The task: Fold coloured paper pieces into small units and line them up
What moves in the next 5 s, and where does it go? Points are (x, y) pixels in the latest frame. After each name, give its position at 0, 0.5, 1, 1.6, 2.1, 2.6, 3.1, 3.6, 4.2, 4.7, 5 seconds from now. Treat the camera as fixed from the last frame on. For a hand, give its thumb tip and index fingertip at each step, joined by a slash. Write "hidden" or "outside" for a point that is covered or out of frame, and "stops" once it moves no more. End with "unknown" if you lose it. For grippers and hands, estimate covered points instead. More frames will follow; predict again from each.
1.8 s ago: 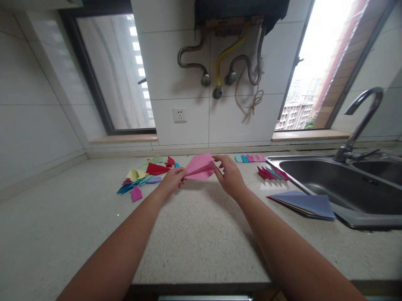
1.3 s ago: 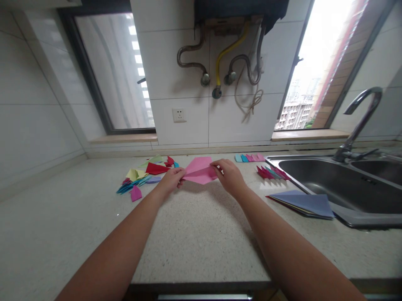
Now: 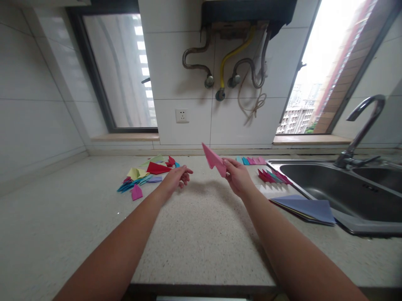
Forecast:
pink paper airplane: (214, 160) (205, 171) (205, 173) (219, 174) (226, 186) (220, 172) (233, 178) (329, 186) (318, 199) (310, 210) (301, 208)
left hand: (187, 166)/(192, 173) (189, 167)/(189, 163) (188, 167)/(189, 166) (185, 165)/(190, 168) (189, 170)/(194, 176) (190, 174)/(194, 179) (194, 186)/(195, 191) (195, 189)/(195, 193) stops
right hand: (224, 161)/(221, 160) (220, 166)/(217, 166) (220, 165)/(217, 165) (226, 168)/(225, 170) (224, 174)/(223, 175) (230, 166)/(230, 167) (246, 168)/(246, 170) (332, 178)/(330, 179) (329, 190)/(328, 192) (327, 196)/(324, 196) (301, 182)/(294, 180)

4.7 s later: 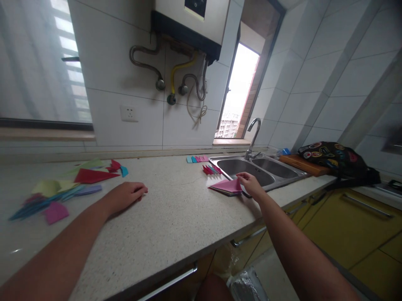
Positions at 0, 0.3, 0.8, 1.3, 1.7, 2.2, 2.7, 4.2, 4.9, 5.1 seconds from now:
small lavender folded paper: (88, 190) (88, 190) (88, 190) (88, 190) (88, 190) (88, 190) (93, 188) (150, 184) (148, 175) (149, 176)
left hand: (146, 191)/(146, 195) (146, 190)/(145, 196) (144, 188)/(143, 194) (145, 187)/(145, 193) (146, 188)/(146, 193) (140, 184)/(141, 187) (97, 188)/(98, 181) (154, 187)/(156, 180) (149, 176)/(149, 176) (149, 176)/(149, 177)
right hand: (237, 176)/(237, 177) (225, 169)/(222, 168) (158, 178)/(152, 180) (155, 190)/(152, 186) (155, 189)/(152, 186) (155, 189)/(152, 186) (156, 189)/(153, 187) (154, 179)/(153, 180) (153, 177)/(155, 176) (153, 177)/(153, 178)

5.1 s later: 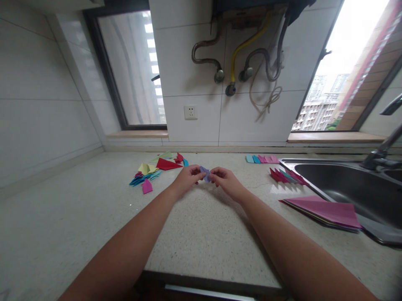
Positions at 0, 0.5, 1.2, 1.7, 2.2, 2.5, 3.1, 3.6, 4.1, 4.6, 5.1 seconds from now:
left hand: (206, 174)/(206, 175) (209, 177)/(208, 177) (208, 176)/(207, 175) (209, 175)/(207, 174) (209, 176)/(207, 175) (209, 176)/(209, 175) (207, 173)/(207, 169) (207, 173)/(206, 172) (206, 171)/(205, 169) (205, 173)/(205, 169) (204, 172)/(203, 167)

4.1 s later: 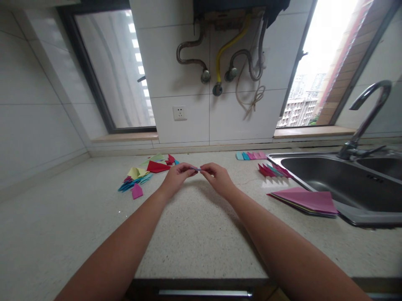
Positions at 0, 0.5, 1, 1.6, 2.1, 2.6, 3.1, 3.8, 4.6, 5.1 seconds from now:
small lavender folded paper: (197, 169) (196, 171) (196, 168) (195, 163) (193, 162) (194, 162) (199, 165) (228, 150) (236, 155) (236, 156)
left hand: (195, 170)/(195, 169) (195, 173)/(195, 169) (194, 172)/(193, 167) (195, 170)/(194, 169) (194, 168)/(194, 168) (196, 167)/(196, 167) (197, 168)/(195, 170) (227, 153)/(227, 155) (232, 159)/(232, 160) (235, 158)/(232, 158)
right hand: (202, 172)/(200, 170) (204, 173)/(202, 173) (204, 172)/(202, 171) (206, 170)/(204, 168) (220, 161)/(217, 164) (216, 164)/(213, 167) (224, 161)/(220, 163) (234, 158)/(231, 160) unknown

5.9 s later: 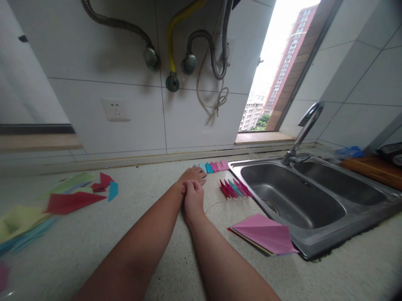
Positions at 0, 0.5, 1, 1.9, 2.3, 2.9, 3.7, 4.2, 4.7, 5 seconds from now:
small turquoise folded paper: outside outside outside outside outside outside outside (13, 242) (58, 239) (68, 250)
left hand: (206, 181)/(207, 177) (205, 181)/(207, 176) (188, 161)/(191, 159) (173, 220)/(182, 207) (170, 223)/(177, 208) (52, 254)/(74, 237) outside outside (41, 251)/(56, 234) (56, 252)/(65, 248)
right hand: (188, 182)/(185, 184) (187, 182)/(183, 184) (186, 183)/(183, 185) (170, 191)/(166, 195) (161, 200)/(159, 204) (155, 206)/(155, 212) (156, 205)/(157, 211) (156, 205)/(157, 211) (156, 205)/(155, 211) (150, 211)/(150, 216)

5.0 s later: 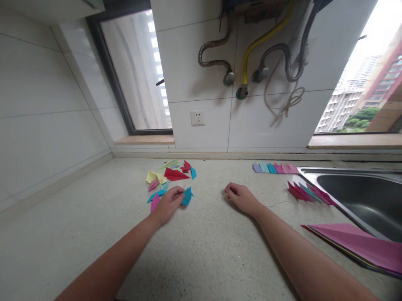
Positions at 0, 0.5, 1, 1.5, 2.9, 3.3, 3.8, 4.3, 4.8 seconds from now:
small turquoise folded paper: (187, 197) (202, 207) (219, 202) (217, 201) (217, 197) (218, 197) (219, 200) (220, 199) (218, 195)
left hand: (186, 195)/(187, 196) (202, 204)/(201, 204) (220, 201)/(219, 199) (218, 205)/(219, 205) (215, 202)/(216, 203) (215, 200)/(215, 203) (214, 200)/(215, 203) (216, 202)/(215, 205) (213, 199)/(212, 202)
right hand: (228, 191)/(227, 194) (216, 195)/(214, 200) (220, 193)/(221, 197) (219, 191)/(221, 198) (220, 189)/(220, 194) (216, 195)/(217, 200) (216, 195)/(216, 201) (216, 193)/(218, 199) (215, 197)/(218, 200)

